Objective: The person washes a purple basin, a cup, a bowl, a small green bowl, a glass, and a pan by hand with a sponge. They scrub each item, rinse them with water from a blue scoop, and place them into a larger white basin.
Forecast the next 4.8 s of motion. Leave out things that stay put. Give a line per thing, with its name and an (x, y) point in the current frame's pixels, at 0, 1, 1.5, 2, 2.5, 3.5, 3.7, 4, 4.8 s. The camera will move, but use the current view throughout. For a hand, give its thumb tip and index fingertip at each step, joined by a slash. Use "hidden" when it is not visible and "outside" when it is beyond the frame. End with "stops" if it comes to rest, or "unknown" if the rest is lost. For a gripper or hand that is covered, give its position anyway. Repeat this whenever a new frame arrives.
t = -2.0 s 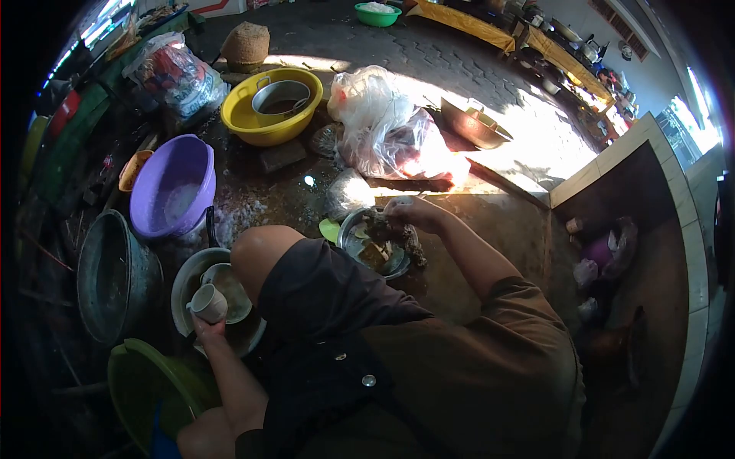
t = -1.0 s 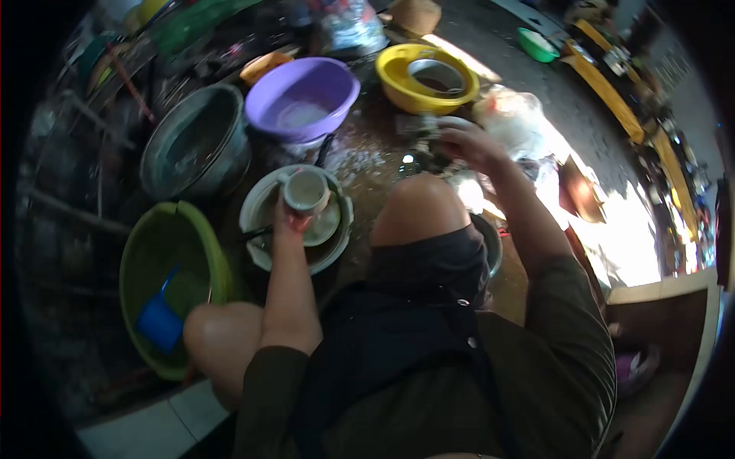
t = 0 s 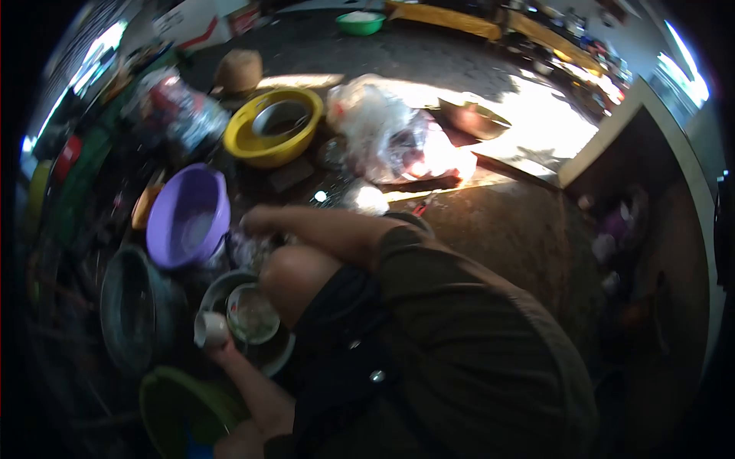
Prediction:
white mug: (210, 329) (230, 319) (227, 338) (236, 342) (250, 354) (242, 326) (248, 338) (242, 318) (228, 325)
dark soapy sponge: (246, 239) (224, 248) (215, 287) (235, 336) (240, 345) (228, 333) (226, 330) (222, 327) (212, 325)
left hand: (200, 339)/(200, 324) (209, 310)/(215, 295) (203, 331)/(208, 318) (221, 326)/(229, 321) (241, 331)/(250, 328) (239, 316)/(239, 312) (227, 329)/(230, 321) (234, 330)/(235, 320) (218, 323)/(218, 318)
right hand: (252, 238)/(250, 238) (252, 264)/(219, 262) (214, 283)/(208, 280) (255, 348)/(242, 344) (263, 342)/(254, 350) (249, 353)/(240, 345) (235, 334)/(230, 325) (225, 334)/(216, 328) (212, 336)/(211, 326)

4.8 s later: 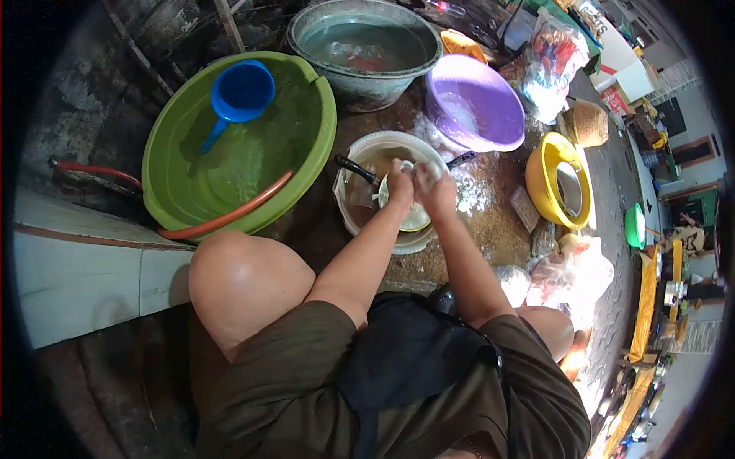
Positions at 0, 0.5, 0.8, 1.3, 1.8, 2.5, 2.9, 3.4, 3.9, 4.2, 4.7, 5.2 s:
white mug: (411, 181) (419, 186) (413, 208) (468, 231) (455, 253) (461, 253) stops
dark soapy sponge: (426, 173) (438, 180) (423, 205) (444, 226) (458, 240) (418, 222) (428, 198) (438, 186) (461, 208) (493, 239) (441, 218) (430, 197)
metal spoon: hidden hidden hidden hidden hidden hidden (389, 181) (408, 205) (438, 237) (451, 252) hidden hidden
white bowl with red pattern: (411, 213) (411, 213) (411, 213) (411, 213) (411, 213) (411, 213) (411, 213) (411, 213) (411, 213) (411, 213) (421, 197) (418, 193)
left hand: (406, 166)/(408, 163) (408, 162)/(414, 167) (420, 178)/(427, 193) (457, 214)/(457, 214) (386, 199)/(384, 201) (383, 222)/(384, 224) (374, 193)/(373, 195) (416, 218)/(414, 224) (443, 230)/(441, 234) (452, 259)/(451, 266) (403, 191)/(396, 189) (396, 197)/(388, 191)
right hand: (414, 173)/(422, 170) (442, 170)/(449, 166) (403, 227)/(406, 203) (461, 227)/(460, 222) (446, 241)/(460, 241) (419, 208)/(418, 205) (430, 185)/(431, 181) (431, 181)/(439, 184) (447, 200)/(460, 204) (497, 224)/(495, 231) (437, 206)/(436, 204) (421, 200)/(433, 198)

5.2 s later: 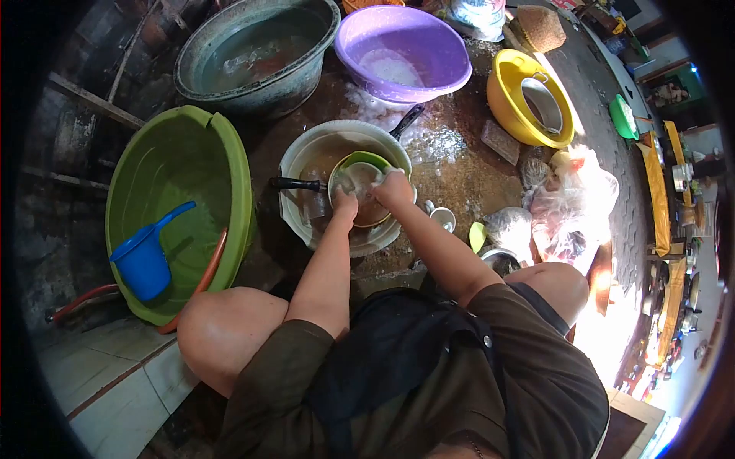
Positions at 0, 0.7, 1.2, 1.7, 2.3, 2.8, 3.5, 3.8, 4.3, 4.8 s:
dark soapy sponge: (382, 180) (393, 188) (354, 176) (350, 172) (344, 218) (414, 164) (454, 204) (474, 208) (483, 219) (472, 192)
white bowl with red pattern: (362, 189) (373, 204) (336, 185) (368, 191) (364, 196) (364, 188) (429, 182) (469, 185) (468, 194) (472, 195)
small teal scrap: hidden hidden hidden hidden hidden hidden (357, 206) (357, 206) (378, 206) hidden
left hand: (350, 192)/(342, 187) (362, 190)/(377, 168) (318, 171)/(321, 167) (327, 179)/(341, 181) (336, 187)/(349, 192) (323, 175)/(344, 169) (438, 220)/(435, 206) (356, 165)/(349, 148) (374, 212)/(376, 202) (398, 19)/(365, 4)
right hand: (374, 188)/(387, 180) (385, 191)/(404, 175) (354, 201)/(341, 177) (350, 192)/(346, 167) (345, 231)/(339, 215) (389, 160)/(398, 157) (450, 190)/(446, 178) (474, 196)/(477, 193) (488, 204)/(489, 210) (468, 185)/(473, 187)

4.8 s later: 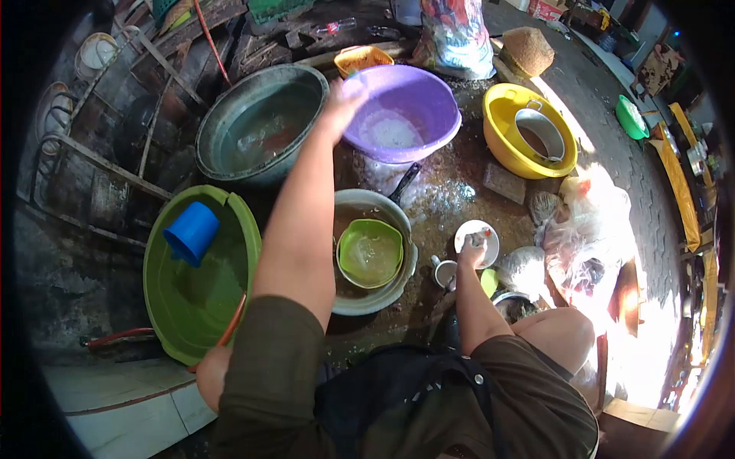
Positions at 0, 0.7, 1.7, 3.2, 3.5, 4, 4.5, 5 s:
dark soapy sponge: (474, 241) (448, 232) (333, 256) (376, 277) (408, 225) (384, 231) (432, 213) hidden
small green plastic bowl: (371, 251) (377, 252) (337, 224) (390, 249) (395, 242) (398, 253) (414, 254) (467, 232)
left hand: (365, 93)/(339, 81) (370, 235)/(374, 224) (310, 235)/(306, 228) (351, 243)/(373, 252) (353, 244)/(378, 247) (373, 230)/(385, 227) (417, 248)/(423, 246) (384, 248)/(382, 245)
right hand: (469, 235)/(476, 236) (442, 226)/(447, 223) (328, 269)/(320, 251) (372, 293)/(370, 273) (391, 226)/(396, 224) (373, 239)/(377, 227) (417, 218)/(423, 207) (483, 249)/(485, 244)

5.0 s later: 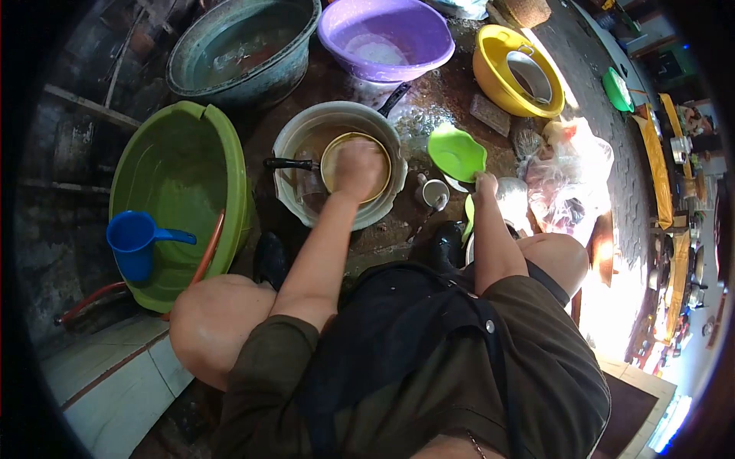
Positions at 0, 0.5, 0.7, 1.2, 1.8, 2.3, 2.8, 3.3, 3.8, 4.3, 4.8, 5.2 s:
dark soapy sponge: hidden hidden hidden (520, 234) (504, 260) (500, 255) (512, 102) (355, 110) (363, 129) (354, 169) (352, 167) (333, 162)
small green plastic bowl: (456, 154) (468, 162) stops
clear drinking glass: hidden (303, 172) (306, 177) (326, 192) (319, 142) (328, 120) (366, 117) (336, 133) (354, 155) (350, 173) (343, 171) (330, 173)
left hand: (379, 156)/(376, 153) (312, 184)/(318, 172) (305, 170)/(311, 162) (290, 178)/(290, 181) (295, 163)/(301, 152) (293, 149)/(287, 127) (337, 124)/(336, 110) (323, 133)/(330, 132) (348, 146)/(352, 144) (348, 151)/(353, 154) (332, 143)/(341, 150) (312, 138)/(340, 138)
right hand: (472, 171)/(473, 167) (501, 172)/(506, 173) (545, 136)/(544, 137) (521, 229)/(519, 225) (498, 264)/(505, 257) (504, 264)/(509, 252) (515, 97)/(500, 71) (342, 112)/(351, 101) (354, 127)/(359, 122) (353, 186)/(346, 167) (354, 184)/(337, 171) (331, 172)/(318, 153)

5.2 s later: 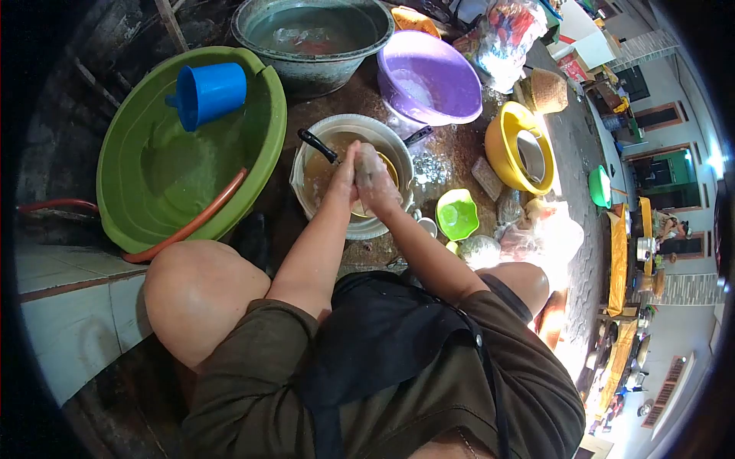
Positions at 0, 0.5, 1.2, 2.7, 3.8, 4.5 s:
dark soapy sponge: (366, 169) (362, 168) (450, 202) (418, 105) (458, 104) (425, 138)
clear drinking glass: (362, 178) (359, 167) (436, 185) hidden (444, 188) hidden
yellow saucepan with black handle: (367, 185) (367, 185) (368, 183) (394, 143) (411, 120) (424, 153)
left hand: (357, 140)/(377, 151) (352, 140)/(360, 150) (360, 160)/(360, 146) (375, 177)/(363, 189) (407, 171)/(390, 185) (412, 193)/(397, 202)
right hand: (360, 177)/(357, 155) (359, 183)/(361, 165) (458, 189)/(457, 196) (415, 98)/(414, 96) (460, 98)/(459, 93) (412, 144)/(411, 130)

